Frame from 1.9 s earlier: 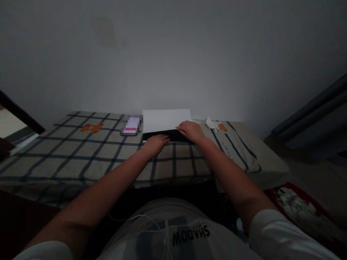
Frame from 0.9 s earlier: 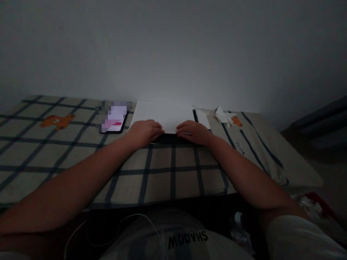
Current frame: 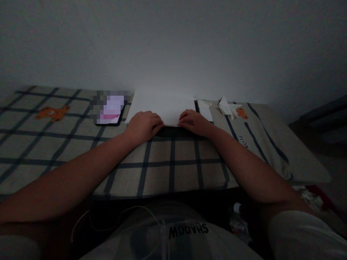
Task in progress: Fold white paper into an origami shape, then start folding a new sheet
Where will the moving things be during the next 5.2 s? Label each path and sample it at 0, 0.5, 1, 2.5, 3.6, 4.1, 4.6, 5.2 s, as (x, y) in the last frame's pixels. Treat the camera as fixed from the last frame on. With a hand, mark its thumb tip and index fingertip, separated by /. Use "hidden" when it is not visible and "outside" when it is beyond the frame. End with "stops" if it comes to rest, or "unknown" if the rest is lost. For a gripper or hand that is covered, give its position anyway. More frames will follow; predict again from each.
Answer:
left hand: (164, 125)/(161, 126) (164, 123)/(159, 125) (174, 142)/(178, 139) (188, 144)/(184, 129) (193, 147)/(193, 131) stops
right hand: (179, 125)/(179, 127) (182, 125)/(183, 127) (181, 125)/(182, 127) (189, 125)/(192, 126) (196, 125)/(196, 127) (199, 125)/(198, 127) (200, 123)/(197, 123) (196, 125)/(195, 126)

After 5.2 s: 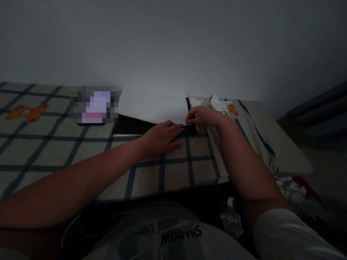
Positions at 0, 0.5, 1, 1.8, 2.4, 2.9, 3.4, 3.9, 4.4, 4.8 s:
left hand: (183, 144)/(185, 130) (183, 144)/(185, 129) (183, 144)/(184, 129) (181, 141)/(176, 132) (181, 140)/(176, 128) (182, 141)/(177, 128) (182, 140)/(177, 129) (182, 141)/(178, 129) (161, 125)/(160, 124) (158, 126)/(160, 126)
right hand: (187, 123)/(186, 124) (188, 125)/(186, 126) (189, 121)/(190, 123) (188, 125)/(186, 126) (190, 125)/(187, 126) (181, 124)/(182, 125) (181, 125)/(181, 126) stops

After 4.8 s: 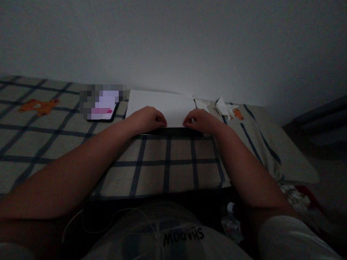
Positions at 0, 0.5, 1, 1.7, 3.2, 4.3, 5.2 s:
left hand: (164, 126)/(165, 126) (163, 122)/(166, 123) (176, 138)/(174, 134) (179, 143)/(173, 128) (180, 139)/(181, 131) (161, 126)/(163, 125) (173, 141)/(169, 135)
right hand: (186, 125)/(183, 126) (179, 127)/(175, 128) (179, 127)/(175, 128) (179, 126)/(176, 127) (183, 130)/(180, 132) (175, 130)/(167, 130) (175, 131)/(170, 133)

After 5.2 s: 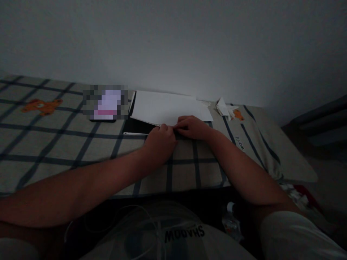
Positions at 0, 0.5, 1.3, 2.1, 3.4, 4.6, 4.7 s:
left hand: (175, 141)/(171, 135) (178, 142)/(172, 135) (178, 142)/(173, 133) (178, 142)/(174, 129) (172, 145)/(167, 127) (168, 147)/(164, 128) (168, 147)/(164, 128)
right hand: (177, 131)/(172, 133) (179, 131)/(177, 133) (193, 125)/(196, 130) (181, 128)/(179, 131) (179, 128)/(185, 133) stops

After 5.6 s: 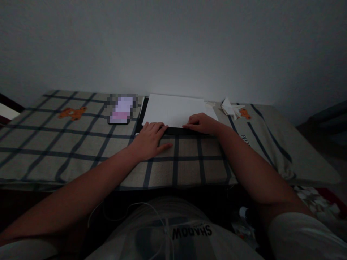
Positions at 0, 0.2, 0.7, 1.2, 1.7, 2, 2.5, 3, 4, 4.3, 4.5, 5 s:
left hand: (171, 144)/(169, 128) (172, 145)/(168, 127) (174, 147)/(174, 131) (175, 151)/(175, 132) (175, 152)/(176, 132) (176, 151)/(175, 132) (175, 151)/(175, 132) (176, 150)/(176, 133) (167, 142)/(160, 126) stops
right hand: (184, 127)/(191, 132) (184, 128)/(190, 132) (184, 128)/(190, 132) (184, 127)/(189, 131) (176, 133)/(175, 129) (176, 135)/(175, 130) (180, 137)/(186, 130) (187, 137)/(192, 130) (189, 137)/(197, 131) (189, 137)/(197, 131) (190, 137)/(197, 130) (167, 140)/(165, 129)

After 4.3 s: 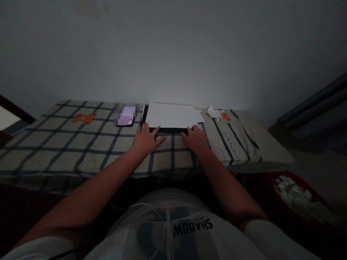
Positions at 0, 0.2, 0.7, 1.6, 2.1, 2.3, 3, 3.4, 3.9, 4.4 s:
left hand: (166, 138)/(159, 126) (166, 138)/(159, 126) (166, 138)/(159, 126) (164, 137)/(152, 125) (160, 135)/(150, 126) (159, 135)/(150, 127) (160, 135)/(150, 126) (159, 134)/(150, 127) (156, 119)/(155, 119) (161, 108)/(160, 111)
right hand: (182, 133)/(188, 129) (183, 133)/(188, 128) (165, 136)/(163, 128) (182, 134)/(187, 128) (184, 134)/(188, 128) (185, 134)/(190, 128) (185, 133)/(189, 127) (160, 130)/(159, 130) (162, 120)/(162, 121) (172, 113)/(170, 114)

